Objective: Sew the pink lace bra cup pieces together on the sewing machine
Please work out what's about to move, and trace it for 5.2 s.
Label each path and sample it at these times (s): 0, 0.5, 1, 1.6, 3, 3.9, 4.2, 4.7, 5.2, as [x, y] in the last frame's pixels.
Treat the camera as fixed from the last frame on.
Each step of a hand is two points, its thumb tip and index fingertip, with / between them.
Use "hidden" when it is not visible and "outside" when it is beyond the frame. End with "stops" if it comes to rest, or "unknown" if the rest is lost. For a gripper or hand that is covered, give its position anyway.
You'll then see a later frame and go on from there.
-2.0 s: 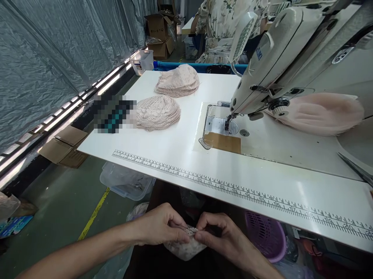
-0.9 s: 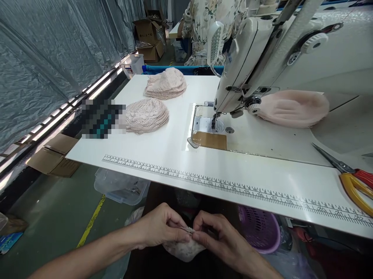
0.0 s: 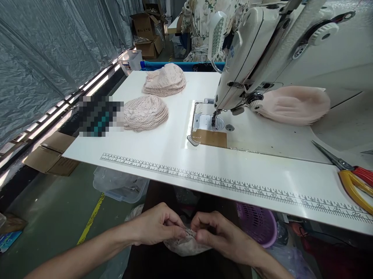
left hand: [187, 234]/[185, 245] [184, 258]/[184, 253] [180, 257]/[179, 250] [174, 259]/[182, 243] [186, 240]/[172, 241] [191, 225]/[188, 237] [190, 245]/[185, 235] [186, 251]/[180, 242] [181, 254]/[177, 243]
right hand: [190, 235]/[195, 241] [186, 249]/[193, 247] [187, 250]/[194, 246] [190, 249]/[193, 244] [188, 226]/[195, 236] [190, 235]/[203, 244] [190, 228]/[200, 239] [192, 230]/[199, 236] [189, 234]/[196, 235]

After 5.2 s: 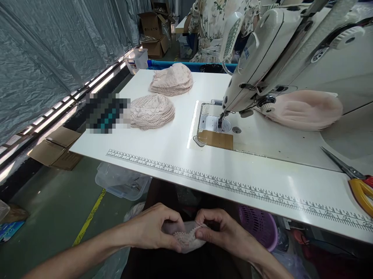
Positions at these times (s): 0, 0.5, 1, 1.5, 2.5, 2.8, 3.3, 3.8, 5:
pink lace bra cup with mesh lining: [186, 237] [184, 238] [187, 235] [184, 245] [184, 245] [170, 242] [159, 236] [169, 235] [167, 236]
left hand: [185, 253]/[180, 242] [176, 233]/[182, 243] [180, 247]/[181, 242] [176, 251]/[179, 249] [173, 249]/[179, 249] [170, 242]/[175, 243] [162, 232]/[167, 238] [172, 245]/[170, 241] [174, 242]/[167, 241]
right hand: [194, 234]/[200, 235] [195, 226]/[202, 233] [189, 232]/[198, 235] [189, 242]/[190, 242] [189, 222]/[198, 240] [181, 238]/[188, 240] [177, 228]/[184, 235] [176, 236]/[183, 237] [180, 230]/[185, 229]

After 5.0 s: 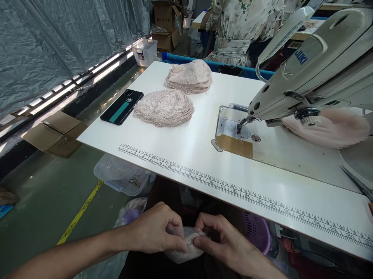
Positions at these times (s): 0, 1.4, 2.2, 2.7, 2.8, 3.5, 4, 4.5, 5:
pink lace bra cup with mesh lining: [186, 246] [184, 179] [194, 74] [191, 71] stops
pink lace cup piece: hidden hidden hidden [170, 101] [170, 103] [172, 91] [232, 155] [237, 245] [213, 261]
right hand: [195, 238]/[197, 237] [212, 171]/[213, 176] [209, 52]/[213, 51] [191, 82]/[188, 89] [192, 94]/[189, 100] [189, 82]/[181, 84] [249, 122]/[239, 138] [253, 227]/[251, 235] [223, 250]/[226, 259]

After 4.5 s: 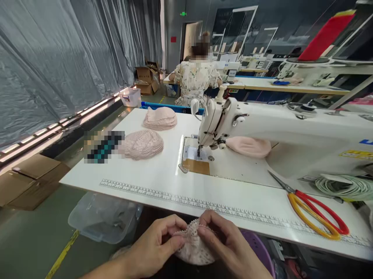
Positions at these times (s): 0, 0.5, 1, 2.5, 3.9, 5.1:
pink lace cup piece: [193, 244] [181, 271] [179, 268] [185, 273] [183, 275] outside
left hand: [187, 235]/[188, 232] outside/[181, 262] [178, 264]/[174, 266] [177, 273]/[176, 273] [188, 266]/[184, 274] outside
right hand: [198, 223]/[202, 233] [186, 255]/[192, 266] [189, 250]/[192, 260] outside/[189, 269] [185, 266]/outside [187, 265]/outside

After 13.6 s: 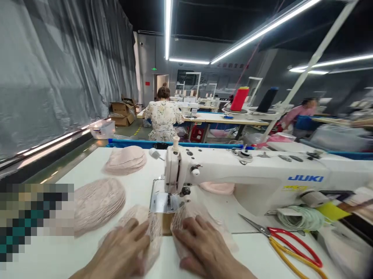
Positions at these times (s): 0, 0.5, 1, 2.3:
pink lace cup piece: [137, 232] [137, 227] [138, 220] [138, 220]
sheer pink mesh lining piece: hidden [219, 190] [231, 211] outside
right hand: [182, 260]/[175, 236] [204, 171]/[202, 166] [249, 199]/[241, 203] outside

